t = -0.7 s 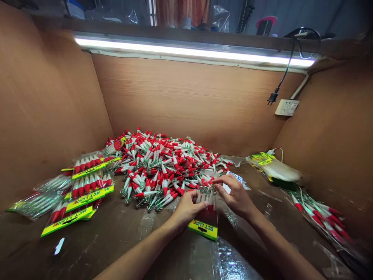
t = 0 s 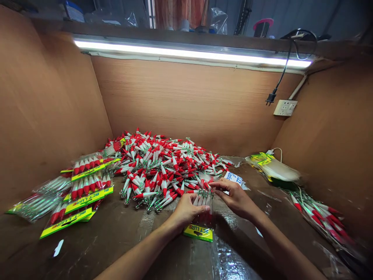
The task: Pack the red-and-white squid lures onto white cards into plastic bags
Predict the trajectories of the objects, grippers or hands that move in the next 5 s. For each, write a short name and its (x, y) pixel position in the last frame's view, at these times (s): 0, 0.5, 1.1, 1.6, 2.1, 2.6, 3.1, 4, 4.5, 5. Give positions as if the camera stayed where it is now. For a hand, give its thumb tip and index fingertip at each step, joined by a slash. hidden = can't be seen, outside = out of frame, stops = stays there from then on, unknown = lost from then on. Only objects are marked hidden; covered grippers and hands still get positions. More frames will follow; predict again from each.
clear bag of lures with yellow header: (201, 216) (201, 215) (204, 214) (208, 215) (203, 224) (199, 225) (205, 236) (209, 244) (216, 235) (214, 232)
thin clear adhesive backing strip: hidden hidden hidden hidden hidden hidden hidden hidden (255, 197) (271, 222)
left hand: (213, 208)/(207, 207) (212, 205)/(207, 203) (212, 205)/(210, 194) (205, 190)/(208, 189) (205, 193)/(207, 196) (203, 192)/(206, 195) (205, 199)/(213, 202) (210, 205)/(217, 209) (211, 197)/(215, 196) (214, 195)/(213, 192)
right hand: (215, 190)/(208, 185) (214, 190)/(207, 190) (212, 184)/(208, 182) (213, 186)/(211, 191) (208, 194)/(207, 198) (207, 196)/(204, 197) (206, 196)/(202, 194) (214, 201)/(209, 201) (269, 194)/(262, 196) (273, 236)/(269, 232)

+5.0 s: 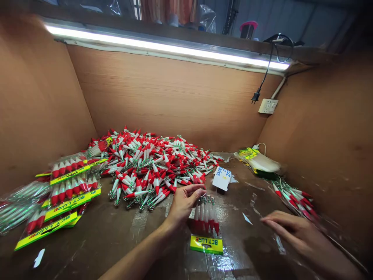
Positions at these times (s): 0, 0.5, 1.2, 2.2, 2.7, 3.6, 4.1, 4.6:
clear bag of lures with yellow header: (206, 223) (201, 226) (205, 235) (206, 235) (205, 239) (205, 240) (202, 210) (197, 211)
left hand: (206, 189)/(205, 186) (205, 196)/(203, 196) (199, 204)/(200, 206) (203, 215)/(204, 198) (203, 219)/(204, 207) (198, 231)/(199, 203) (201, 193)/(197, 188) (207, 206)/(197, 211)
right hand: (257, 220)/(254, 218) (205, 195)/(207, 200) (208, 205)/(205, 207) (209, 204)/(205, 205) (211, 208)/(207, 212) (213, 209)/(215, 211) (211, 196)/(209, 198) (205, 203)/(205, 206)

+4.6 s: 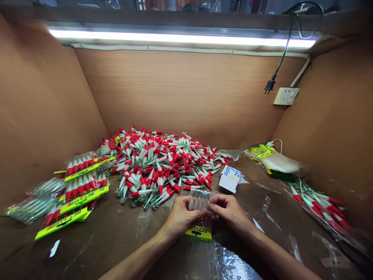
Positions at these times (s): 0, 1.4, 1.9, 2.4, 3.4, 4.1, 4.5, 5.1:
clear bag of lures with yellow header: (200, 214) (203, 219) (204, 218) (205, 229) (201, 213) stops
left hand: (210, 210)/(200, 214) (209, 219)/(206, 209) (210, 217)/(207, 210) (201, 199)/(204, 196) (208, 206)/(204, 209) (206, 204)/(200, 208) (205, 204)/(201, 209) (204, 204)/(203, 203)
right hand: (208, 206)/(209, 209) (214, 217)/(208, 211) (214, 217)/(206, 210) (213, 200)/(205, 198) (211, 207)/(210, 208) (207, 201)/(208, 204) (208, 204)/(208, 205) (206, 199)/(205, 204)

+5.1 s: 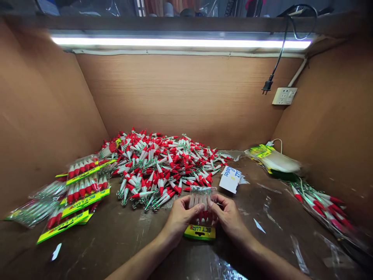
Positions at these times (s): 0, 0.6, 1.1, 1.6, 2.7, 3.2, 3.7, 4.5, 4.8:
clear bag of lures with yellow header: (201, 212) (193, 206) (134, 183) (66, 156) stops
folded white card with blue lettering: (230, 180) (230, 180) (230, 180) (230, 180) (230, 180) (230, 180) (230, 180) (217, 176) (198, 194)
empty clear bag with yellow header: hidden hidden hidden hidden (266, 155) (265, 156) (257, 152) (260, 195) (260, 195)
left hand: (204, 205)/(203, 204) (190, 196)/(194, 197) unknown
right hand: (206, 200)/(205, 205) (216, 193)/(212, 190) (219, 194)/(217, 185) (247, 164)/(245, 162) (267, 157)/(274, 160) (272, 156)/(277, 159) (271, 169)/(269, 172) (221, 175)/(221, 179) (198, 196)/(198, 199)

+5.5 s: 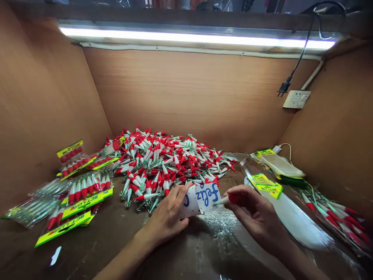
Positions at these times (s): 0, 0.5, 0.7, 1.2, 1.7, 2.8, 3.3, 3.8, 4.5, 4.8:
folded white card with blue lettering: (200, 198) (201, 212) (200, 214) (210, 222) (210, 226) (208, 230) (209, 230) stops
red-and-white squid lure: (226, 200) (223, 217) (221, 224) (218, 240) stops
red-and-white squid lure: hidden hidden hidden (229, 165) (232, 215) (218, 232) stops
red-and-white squid lure: hidden hidden hidden hidden hidden (211, 185) (223, 185) (226, 195) (221, 221) (220, 220)
left hand: (182, 216)/(193, 183) (188, 227)/(202, 193) (187, 228)/(202, 194) (191, 239)/(205, 200) (192, 247)/(203, 204) (194, 255)/(206, 208) (192, 253)/(204, 209) (192, 249)/(204, 208) stops
right hand: (229, 205)/(226, 195) (211, 218)/(208, 218) (212, 226)/(210, 228) (229, 167)/(233, 168) (241, 213)/(239, 216) (215, 184)/(215, 184) (229, 193)/(229, 194) (239, 202)/(233, 197) (228, 224)/(225, 224) (225, 222)/(226, 223)

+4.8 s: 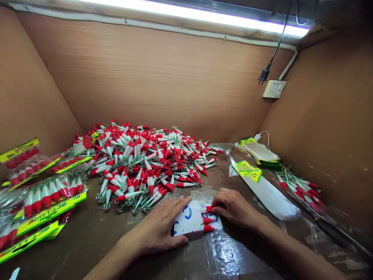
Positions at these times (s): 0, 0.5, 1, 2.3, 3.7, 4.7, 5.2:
red-and-white squid lure: hidden hidden hidden (199, 167) (201, 209) stops
red-and-white squid lure: hidden hidden hidden hidden hidden (206, 166) (212, 195)
left hand: (182, 241)/(192, 198) (183, 242)/(192, 199) (182, 245)/(193, 199) (182, 249)/(192, 201) (182, 247)/(191, 198) (181, 250)/(191, 198) (181, 245)/(189, 197)
right hand: (211, 210)/(213, 211) (210, 211)/(209, 213) (207, 190)/(203, 189) (203, 168)/(202, 168) (201, 211)/(199, 215) (208, 170)/(205, 173) (217, 197)/(217, 198)

